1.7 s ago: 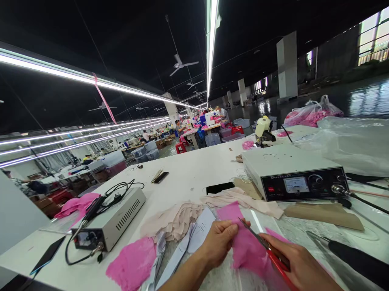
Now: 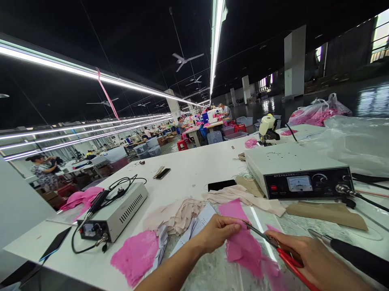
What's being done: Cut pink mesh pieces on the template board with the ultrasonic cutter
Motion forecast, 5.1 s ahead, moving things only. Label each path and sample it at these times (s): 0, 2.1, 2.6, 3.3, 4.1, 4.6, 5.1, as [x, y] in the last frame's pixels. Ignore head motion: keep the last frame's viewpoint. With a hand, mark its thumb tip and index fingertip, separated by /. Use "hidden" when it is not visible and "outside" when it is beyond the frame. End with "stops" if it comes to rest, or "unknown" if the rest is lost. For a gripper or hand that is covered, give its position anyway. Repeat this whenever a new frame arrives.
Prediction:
red-handled scissors: [281, 251] hidden hidden [304, 268] stops
pink mesh piece: [244, 248] [222, 258] [222, 258] [220, 259] [238, 232] [246, 223] [244, 211]
pink mesh scraps: [274, 271] outside outside outside hidden hidden hidden
left hand: [245, 227]/[252, 229] outside outside outside [223, 218]/[223, 217] [230, 199]/[231, 201] [228, 200]/[230, 202]

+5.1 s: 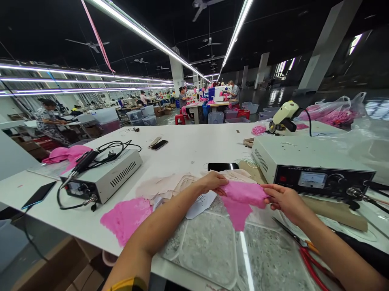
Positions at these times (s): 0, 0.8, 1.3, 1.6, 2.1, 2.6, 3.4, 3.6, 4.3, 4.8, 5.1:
pink mesh piece: [244, 194] [254, 209] [236, 205] [237, 207] [236, 207] [236, 208] [236, 208] [236, 208] [237, 207] [198, 229] [143, 222]
pink mesh piece: [238, 214] [238, 214] [238, 214] [238, 214] [236, 209] [236, 210] [236, 210] [236, 210] [237, 209] [199, 230] [144, 224]
left hand: [231, 182]/[231, 184] [247, 217]/[244, 222] [247, 230]/[242, 224] [231, 210]/[231, 211] [236, 185]/[233, 182] [237, 186]/[233, 183] [237, 185]/[234, 181] [238, 184]/[235, 179] [242, 183]/[238, 180] [188, 191]/[192, 189] [132, 196]/[135, 194]
right hand: [261, 185]/[259, 187] [261, 187]/[261, 188] [229, 180]/[228, 177] [248, 204]/[252, 205] [243, 206]/[247, 208] [242, 206]/[246, 207] [243, 206]/[247, 208] stops

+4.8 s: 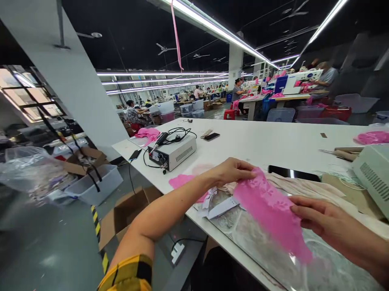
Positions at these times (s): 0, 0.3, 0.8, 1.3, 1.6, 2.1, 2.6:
pink mesh piece: [269, 209] [206, 188] [194, 184] [183, 184] [180, 185] [182, 179] [186, 183]
pink mesh piece: [269, 211] [201, 190] [185, 185] [178, 184] [176, 185] [178, 179] hidden
left hand: [256, 176]/[260, 175] [198, 166]/[199, 166] [183, 169]/[186, 169] [169, 169]/[171, 168] [167, 164]/[169, 164] [169, 163]/[170, 159] [196, 200]/[204, 192]

